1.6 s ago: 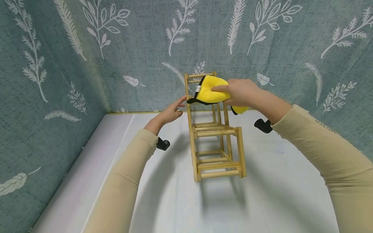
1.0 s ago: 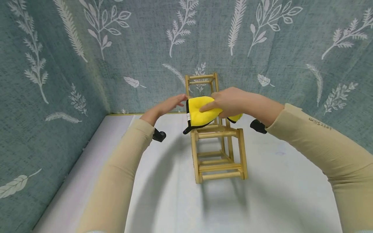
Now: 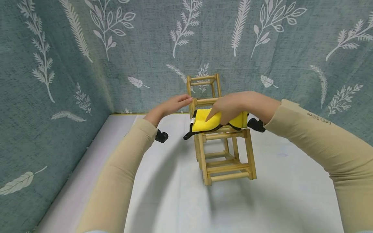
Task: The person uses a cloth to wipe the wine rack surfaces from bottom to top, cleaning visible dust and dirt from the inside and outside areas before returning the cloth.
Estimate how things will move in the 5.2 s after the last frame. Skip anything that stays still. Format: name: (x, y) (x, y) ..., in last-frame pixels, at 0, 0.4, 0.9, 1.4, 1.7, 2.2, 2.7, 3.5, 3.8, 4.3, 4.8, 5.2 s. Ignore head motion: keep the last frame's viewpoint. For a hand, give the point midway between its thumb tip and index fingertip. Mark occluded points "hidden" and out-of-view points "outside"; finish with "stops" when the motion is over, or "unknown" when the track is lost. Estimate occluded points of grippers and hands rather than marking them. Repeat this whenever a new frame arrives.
yellow cloth with black trim: (214, 121) (244, 80) (225, 77) (222, 76) (222, 87) (228, 79) (221, 78) (208, 76) (224, 81) (230, 86) (245, 109) (254, 93)
wooden lattice wine rack: (218, 133) (218, 131) (219, 131) (216, 129) (216, 129) (216, 129) (215, 130) (214, 130) stops
left hand: (188, 100) (186, 101) (201, 145) (197, 143) (196, 143) (196, 143) (195, 144) (194, 144) (194, 144) (194, 142) (194, 141) (185, 135)
right hand: (210, 120) (236, 82) (222, 80) (219, 82) (220, 92) (224, 84) unknown

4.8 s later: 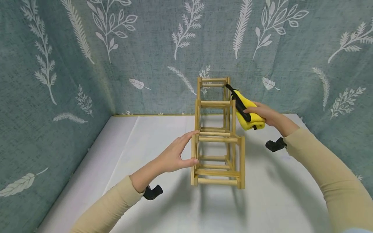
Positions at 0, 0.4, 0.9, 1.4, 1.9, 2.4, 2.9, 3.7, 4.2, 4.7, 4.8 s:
yellow cloth with black trim: (247, 111) (256, 95) (272, 84) (284, 97) (289, 104) (291, 108) (290, 110) (279, 110) (281, 109) (298, 130) (296, 128)
wooden lattice wine rack: (216, 131) (214, 129) (218, 127) (218, 125) (219, 123) (221, 123) (220, 121) stops
left hand: (195, 144) (186, 137) (176, 129) (165, 121) (161, 113) (160, 118) (160, 120) (161, 121) stops
right hand: (238, 106) (249, 97) (265, 85) (274, 94) (279, 102) (281, 105) (279, 107) (274, 119) (277, 117) (290, 129) (289, 126)

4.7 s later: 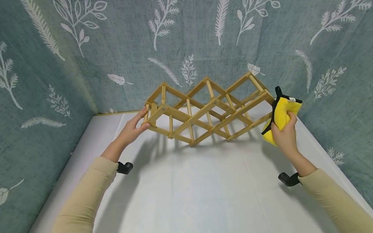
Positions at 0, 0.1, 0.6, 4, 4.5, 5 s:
yellow cloth with black trim: (283, 116) (281, 115) (243, 138) (268, 104) (232, 127) (262, 110)
right hand: (275, 116) (274, 114) (244, 141) (263, 112) (232, 125) (260, 114)

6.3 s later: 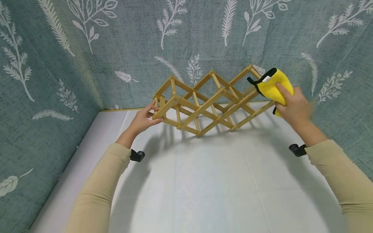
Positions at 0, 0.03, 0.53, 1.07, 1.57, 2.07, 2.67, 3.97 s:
yellow cloth with black trim: (270, 92) (270, 91) (202, 135) (202, 137) (237, 116) (277, 88) (196, 137) (222, 122)

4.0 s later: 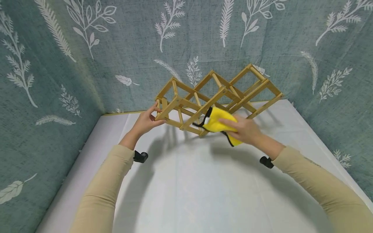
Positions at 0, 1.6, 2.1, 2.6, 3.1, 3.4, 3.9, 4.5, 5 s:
yellow cloth with black trim: (221, 123) (248, 85) (181, 137) (206, 117) (240, 87) (220, 98) (179, 132) (218, 99) (172, 133)
left hand: (160, 117) (160, 112) (160, 117) (161, 115) (160, 114) (160, 113) (160, 117) (160, 115) (157, 109)
right hand: (218, 125) (241, 86) (177, 138) (200, 113) (237, 82) (216, 101) (175, 133) (212, 100) (170, 134)

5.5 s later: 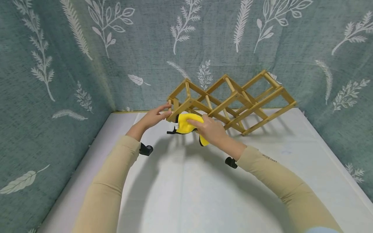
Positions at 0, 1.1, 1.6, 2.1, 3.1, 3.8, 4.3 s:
yellow cloth with black trim: (191, 126) (177, 129) (206, 102) (275, 71) (291, 96) (262, 128) (219, 137)
wooden lattice wine rack: (226, 106) (226, 106) (225, 106) (225, 106) (227, 109) (224, 120) (218, 125)
left hand: (168, 108) (168, 109) (167, 109) (171, 105) (180, 96) (197, 105) (202, 123)
right hand: (188, 124) (173, 134) (201, 102) (269, 68) (280, 88) (248, 117) (207, 126)

